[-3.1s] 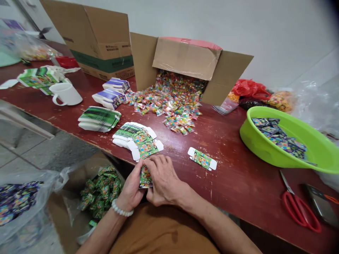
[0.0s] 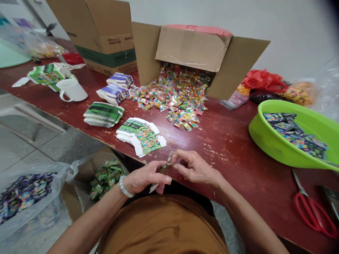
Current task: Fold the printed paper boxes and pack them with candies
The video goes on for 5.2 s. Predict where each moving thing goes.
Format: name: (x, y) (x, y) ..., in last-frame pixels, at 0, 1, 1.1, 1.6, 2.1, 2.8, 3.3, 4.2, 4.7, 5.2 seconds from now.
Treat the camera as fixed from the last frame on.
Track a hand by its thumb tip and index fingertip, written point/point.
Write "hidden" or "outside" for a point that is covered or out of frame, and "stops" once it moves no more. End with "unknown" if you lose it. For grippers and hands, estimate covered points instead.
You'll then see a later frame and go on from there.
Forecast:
green printed paper box: (163, 171) (167, 158) (167, 158) (166, 170) (164, 172) (165, 169) (156, 170) (137, 172) (161, 160) (162, 157)
small clear candy packet: hidden hidden hidden hidden hidden hidden hidden (177, 133) (170, 143) (166, 149)
left hand: (173, 180)/(174, 177) (167, 161)/(159, 149) (167, 161)/(160, 148) (166, 159)/(164, 159) (164, 154)/(171, 154) (164, 151)/(173, 148) (161, 163)/(160, 159) (145, 170)/(151, 163) (171, 163)/(169, 154) (168, 162)/(169, 151)
right hand: (176, 167)/(173, 167) (172, 153)/(173, 146) (172, 153)/(176, 144) (172, 155)/(174, 158) (171, 157)/(170, 158) (170, 155)/(171, 161) (177, 129)/(176, 123) (181, 138)/(175, 134) (171, 145)/(171, 138) (171, 150)/(167, 147)

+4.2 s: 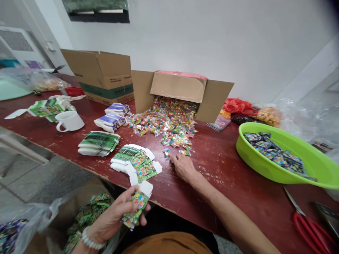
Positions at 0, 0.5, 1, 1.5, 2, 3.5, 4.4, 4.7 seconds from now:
green printed paper box: (136, 207) (159, 190) (159, 187) (156, 196) (157, 200) (149, 191) hidden hidden
small clear candy packet: (173, 158) (167, 170) (163, 177) hidden hidden hidden hidden hidden
left hand: (142, 203)/(148, 194) (169, 193)/(167, 182) (166, 192)/(166, 179) (160, 179)/(164, 179) (157, 175)/(166, 176) (149, 177)/(154, 174) (96, 199)/(85, 190) (135, 181)/(135, 168)
right hand: (177, 162)/(171, 159) (168, 172)/(168, 165) (168, 177)/(164, 175) (165, 180)/(162, 175) (163, 183)/(161, 184) (150, 212)/(150, 175) (149, 179)/(153, 163) (153, 175)/(154, 166)

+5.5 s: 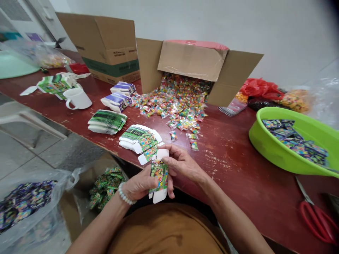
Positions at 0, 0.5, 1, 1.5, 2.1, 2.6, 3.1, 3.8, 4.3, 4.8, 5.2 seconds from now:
green printed paper box: (159, 176) (164, 173) (162, 171) (160, 175) (163, 166) (162, 166) (164, 180) (160, 179) (160, 178) (160, 180) (152, 194)
left hand: (159, 185)/(173, 180) (167, 174)/(177, 178) (169, 179)/(168, 186) (169, 187)/(169, 186) (171, 164)/(172, 164) (162, 164)/(155, 151) (163, 163)/(165, 165) (159, 158)/(167, 162) (160, 158)/(173, 162) (163, 160)/(169, 157) (155, 184)/(154, 172)
right hand: (163, 160)/(158, 153) (168, 165)/(169, 153) (170, 171)/(165, 164) (174, 177)/(170, 171) (171, 156)/(170, 164) (167, 158)/(166, 151) (167, 161)/(170, 167) (166, 164)/(168, 166) (164, 160)/(163, 163) (163, 168)/(162, 169) (193, 145)/(197, 144)

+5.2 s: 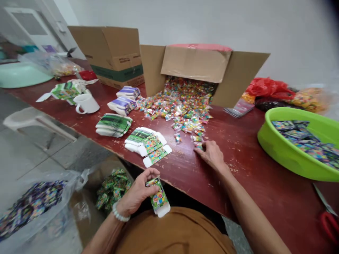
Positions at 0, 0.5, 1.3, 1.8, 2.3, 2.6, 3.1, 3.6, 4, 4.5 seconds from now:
green printed paper box: (158, 196) (152, 188) (160, 182) (164, 181) (164, 182) (165, 181) (164, 176) (160, 175) (156, 175) (141, 184)
small clear candy packet: (200, 147) (165, 173) hidden hidden hidden hidden hidden hidden hidden hidden
left hand: (161, 186)/(160, 174) (154, 191)/(153, 185) (157, 163)/(171, 170) (167, 166)/(170, 165) (163, 160)/(173, 161) (162, 160)/(171, 164) (160, 157)/(170, 159) (160, 159)/(168, 155) (157, 160)/(167, 161) (142, 169)/(147, 169)
right hand: (199, 147)/(203, 145) (171, 173)/(168, 171) (174, 162)/(178, 161) (170, 168)/(169, 161) (170, 171)/(166, 172) (170, 166)/(167, 167) (167, 193)/(163, 164) (166, 189)/(156, 161) (161, 190)/(157, 159) (143, 201)/(141, 168)

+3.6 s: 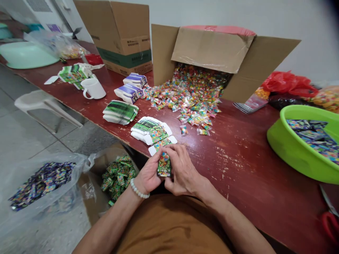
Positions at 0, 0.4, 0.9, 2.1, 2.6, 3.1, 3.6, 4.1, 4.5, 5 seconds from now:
green printed paper box: (164, 164) (160, 163) (145, 171) hidden hidden hidden hidden hidden hidden hidden
green printed paper box: (162, 144) (162, 144) (162, 144) (171, 164) (169, 178) (172, 173) (173, 169) (172, 173) (173, 167) (173, 161)
left hand: (164, 148)/(173, 146) (161, 150)/(172, 151) (147, 158)/(151, 157) (164, 166)/(160, 168) (168, 184)/(183, 181) (172, 180)/(186, 177) (176, 178)/(183, 180) (179, 178)/(182, 179) (182, 172)/(179, 178) (174, 162)/(165, 148)
right hand: (170, 177)/(162, 150) (165, 179)/(162, 148) (147, 187)/(147, 156) (179, 154)/(177, 149) (172, 163)/(168, 147) (177, 166)/(176, 152) (178, 170)/(174, 162) (180, 166)/(182, 170) (180, 161)/(183, 159) (179, 152)/(177, 150)

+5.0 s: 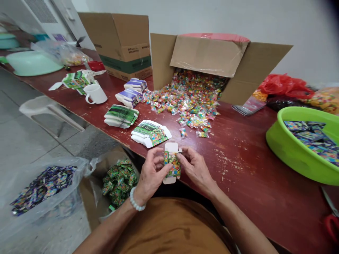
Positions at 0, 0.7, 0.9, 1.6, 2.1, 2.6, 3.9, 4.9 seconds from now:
green printed paper box: (172, 164) (169, 174) (168, 175) (169, 171) (167, 172) (165, 170) (167, 174) (156, 188)
left hand: (173, 165)/(164, 151) (172, 162)/(171, 162) (170, 160)/(163, 153) (165, 153)/(179, 172) (167, 153)/(175, 165) (166, 152)/(174, 164) (168, 154)/(177, 155) (159, 179)/(157, 174)
right hand: (178, 155)/(176, 153) (174, 160)/(174, 154) (175, 159)/(176, 162) (173, 156)/(174, 159) (171, 158)/(171, 156) (172, 158)/(167, 155) (169, 158)/(171, 161) (182, 134)/(181, 127)

